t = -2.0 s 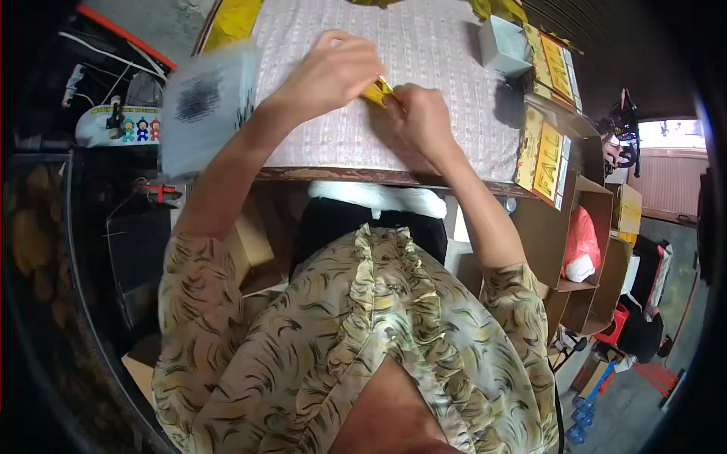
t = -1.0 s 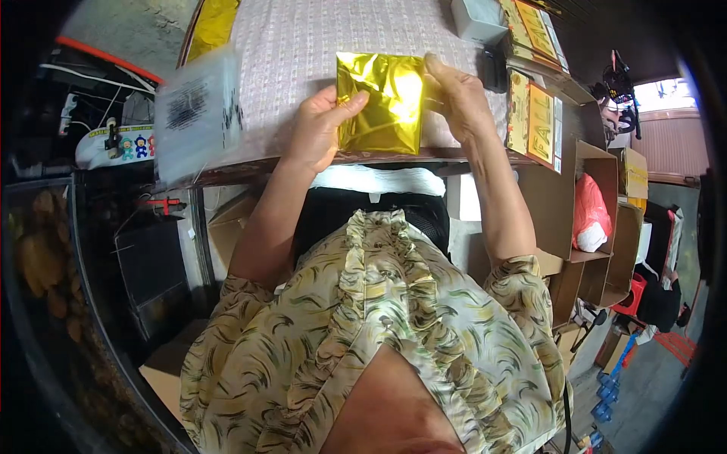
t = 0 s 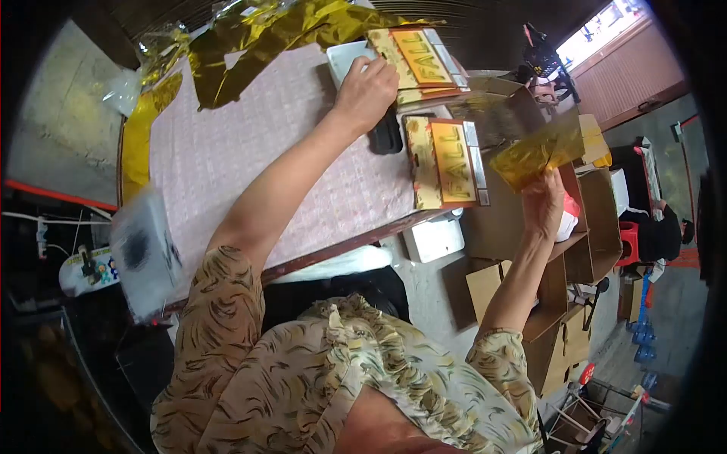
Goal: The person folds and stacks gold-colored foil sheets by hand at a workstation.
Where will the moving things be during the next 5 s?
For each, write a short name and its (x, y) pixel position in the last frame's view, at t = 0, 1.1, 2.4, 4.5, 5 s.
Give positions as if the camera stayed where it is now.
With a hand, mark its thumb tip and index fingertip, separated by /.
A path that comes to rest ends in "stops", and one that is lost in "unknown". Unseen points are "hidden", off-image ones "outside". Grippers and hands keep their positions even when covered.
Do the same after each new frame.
folded gold foil sheet: (538, 151) (324, 153) (271, 225) hidden hidden
FALL printed backing card: (416, 59) (336, 121) (283, 210) hidden hidden
left hand: (387, 86)/(392, 81) (275, 166)/(289, 136) (253, 242)/(255, 227) unknown
right hand: (548, 168)/(543, 160) (376, 142)/(369, 143) (303, 207)/(300, 204) unknown

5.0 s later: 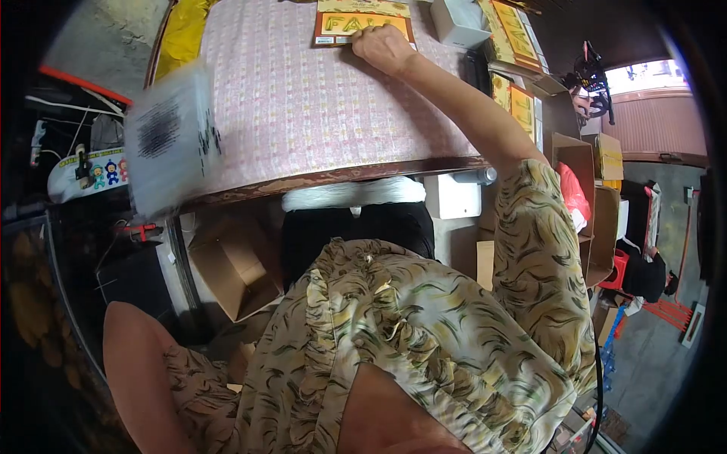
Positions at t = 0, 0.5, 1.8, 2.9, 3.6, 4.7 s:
length of white string: hidden hidden (371, 200) (377, 190) (367, 192) (408, 141)

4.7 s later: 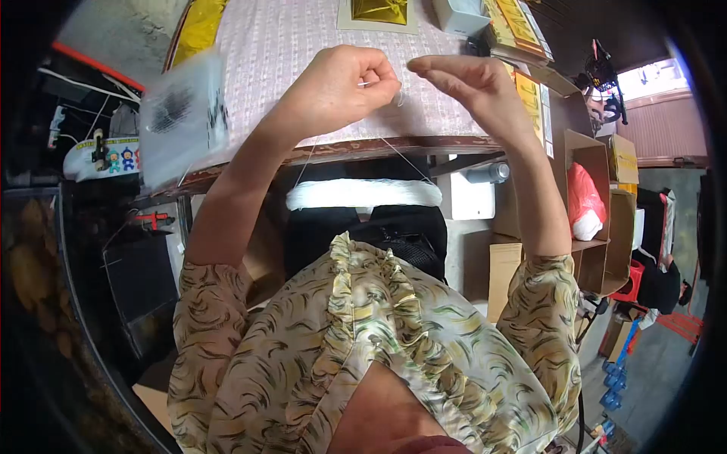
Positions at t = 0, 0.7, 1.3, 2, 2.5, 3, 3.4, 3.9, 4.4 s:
length of white string: (399, 98) (443, 74) (401, 68) (371, 39) (400, 20) (362, 93) (351, 26) (326, 66) (306, 31)
left hand: (395, 88)/(388, 87) (408, 84)/(417, 89) (396, 88)/(398, 105) (357, 71)/(361, 95) (329, 50)/(338, 73) (326, 62)/(335, 81) (331, 57)/(344, 76) (315, 58)/(321, 77) (303, 66)/(316, 63)
right hand: (426, 81)/(417, 75) (453, 53)/(429, 52) (440, 49)/(417, 48) (420, 60)/(400, 16) (395, 85)/(353, 33) (407, 99)/(355, 75) (374, 77)/(329, 38) (322, 75)/(318, 84) (308, 34)/(295, 36)

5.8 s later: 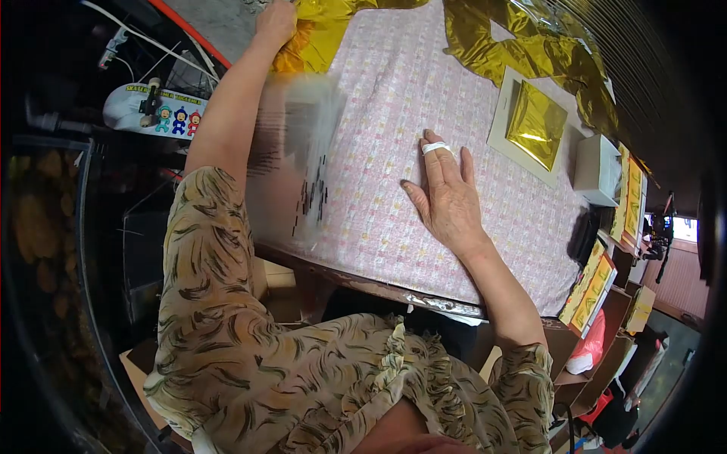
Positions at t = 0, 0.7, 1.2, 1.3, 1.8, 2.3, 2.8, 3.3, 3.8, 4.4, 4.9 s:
length of white string: (436, 148) (406, 132) (380, 126) (380, 126) (376, 127) (345, 163) (374, 172) (429, 182) (449, 194) (463, 308) (470, 317)
left hand: (283, 14)/(281, 10) (270, 37)/(271, 32) (263, 62)/(255, 56) (264, 61)/(255, 55) (263, 58)/(258, 52) (250, 51)/(248, 49) (369, 26)/(371, 16) (423, 70)/(407, 36) (379, 227)/(366, 193) (449, 265)/(457, 251) (456, 287)/(457, 282)
right hand: (409, 185)/(428, 140) (381, 173)/(396, 127) (354, 166)/(370, 121) (354, 166)/(370, 121) (351, 170)/(364, 125) (331, 209)/(336, 163) (349, 221)/(357, 165) (409, 212)/(406, 171) (438, 202)/(438, 169) (477, 259)/(456, 271) (480, 291)/(460, 291)

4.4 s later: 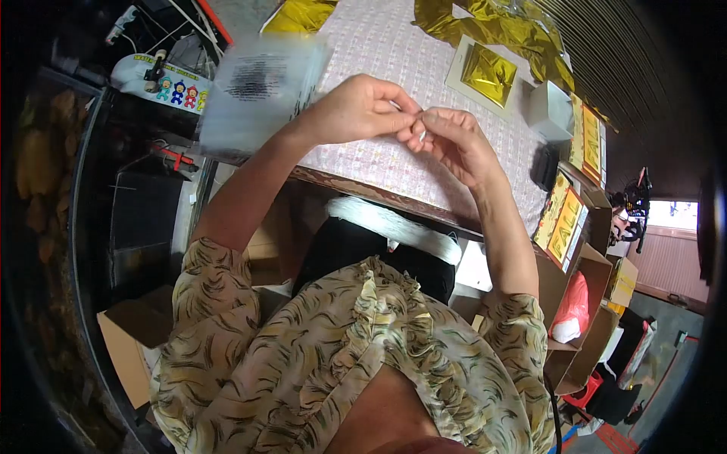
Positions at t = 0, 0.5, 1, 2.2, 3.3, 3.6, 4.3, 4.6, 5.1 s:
length of white string: (421, 131) (426, 141) hidden hidden hidden (356, 28) stops
length of white string: hidden hidden hidden (418, 240) (429, 233) (481, 224) (470, 206) (473, 221) (478, 216)
left hand: (409, 120)/(416, 117) (418, 142)/(419, 140) (366, 8)/(363, 7) (392, 233)/(397, 227) (418, 229)/(420, 225) (470, 211)/(480, 219) (478, 214)/(472, 212) (480, 208)/(482, 212) (479, 200)/(473, 212)
right hand: (430, 113)/(416, 126) (438, 144)/(423, 152) (522, 169)/(513, 162) (454, 266)/(458, 256) (437, 246)/(437, 238) (497, 229)/(497, 223) (482, 224)/(472, 221) (504, 217)/(490, 210) (494, 226)/(482, 221)

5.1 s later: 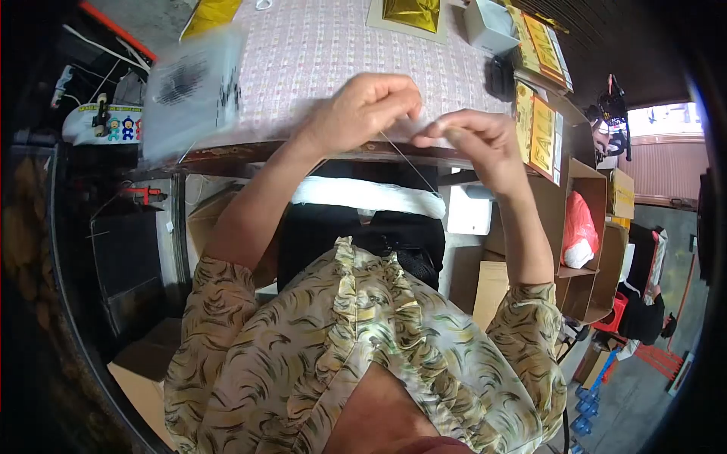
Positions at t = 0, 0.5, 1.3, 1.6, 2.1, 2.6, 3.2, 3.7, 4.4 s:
length of white string: (425, 125) (482, 60) (427, 100) (420, 96) (439, 20) (397, 87) (382, 76) (392, 87) (384, 90)
left hand: (418, 104)/(418, 123) (434, 107)/(432, 128) (416, 60)/(421, 86) (408, 55)/(413, 82) (397, 61)/(400, 88) (366, 55)/(374, 81) (375, 78)/(363, 94) (374, 74)/(377, 73) (380, 89)/(376, 84)
right hand: (448, 131)/(433, 130) (487, 101)/(458, 64) (452, 132)/(430, 83) (449, 124)/(427, 81) (445, 96)/(426, 40) (406, 109)/(389, 76) (377, 99)/(377, 76) (391, 95)/(379, 99) (391, 91)/(381, 92)

